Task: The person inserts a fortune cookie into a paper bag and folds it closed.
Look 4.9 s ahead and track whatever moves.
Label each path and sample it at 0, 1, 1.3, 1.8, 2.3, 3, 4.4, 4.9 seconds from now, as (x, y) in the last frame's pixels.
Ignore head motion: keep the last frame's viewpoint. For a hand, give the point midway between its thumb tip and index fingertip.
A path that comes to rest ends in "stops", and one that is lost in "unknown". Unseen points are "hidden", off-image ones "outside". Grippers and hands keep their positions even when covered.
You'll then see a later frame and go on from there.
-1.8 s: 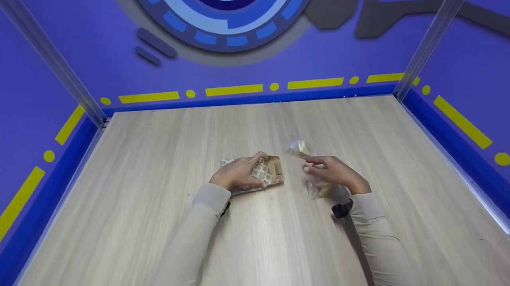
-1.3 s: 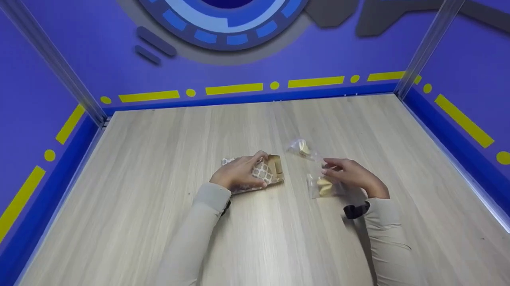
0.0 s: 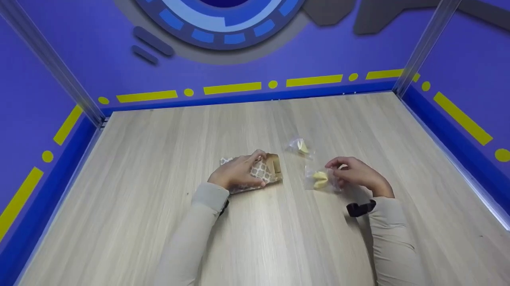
wrapped fortune cookie: (320, 179) (312, 160) (310, 158) (302, 156) (294, 158) (288, 160) (275, 166) (274, 167)
right hand: (332, 174) (328, 155) (326, 153) (317, 148) (310, 149) (303, 151) (288, 157) (283, 160)

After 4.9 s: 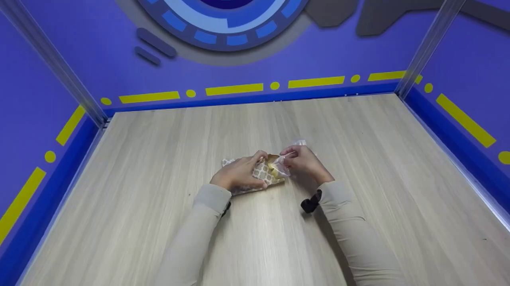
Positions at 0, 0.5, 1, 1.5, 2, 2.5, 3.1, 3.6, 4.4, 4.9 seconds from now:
right hand: (285, 162) (280, 165) (274, 166) (274, 168) (274, 169) (271, 169) (279, 153) (274, 147) (274, 153) (281, 154)

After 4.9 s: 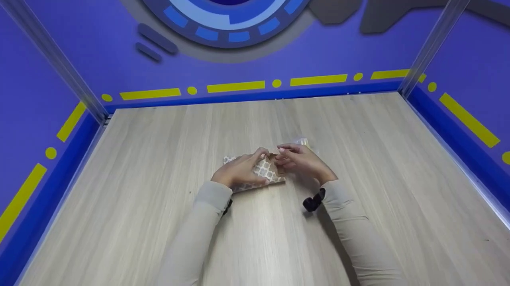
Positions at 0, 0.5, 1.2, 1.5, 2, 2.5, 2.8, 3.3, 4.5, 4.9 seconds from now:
right hand: (282, 153) (294, 147) (315, 141) (316, 142) (316, 145) (317, 149) (316, 152) (317, 151) (318, 143) (312, 144)

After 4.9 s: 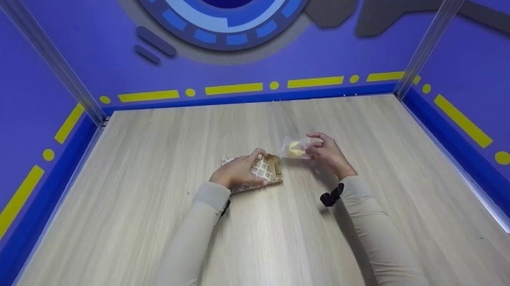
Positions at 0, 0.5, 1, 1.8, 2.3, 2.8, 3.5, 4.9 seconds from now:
wrapped fortune cookie: (296, 149) (289, 155) (284, 161) (281, 165) (277, 165) (274, 165) (274, 163) hidden
right hand: (309, 145) (302, 151) (297, 156) (293, 159) (288, 161) (282, 161) (278, 162) (273, 164)

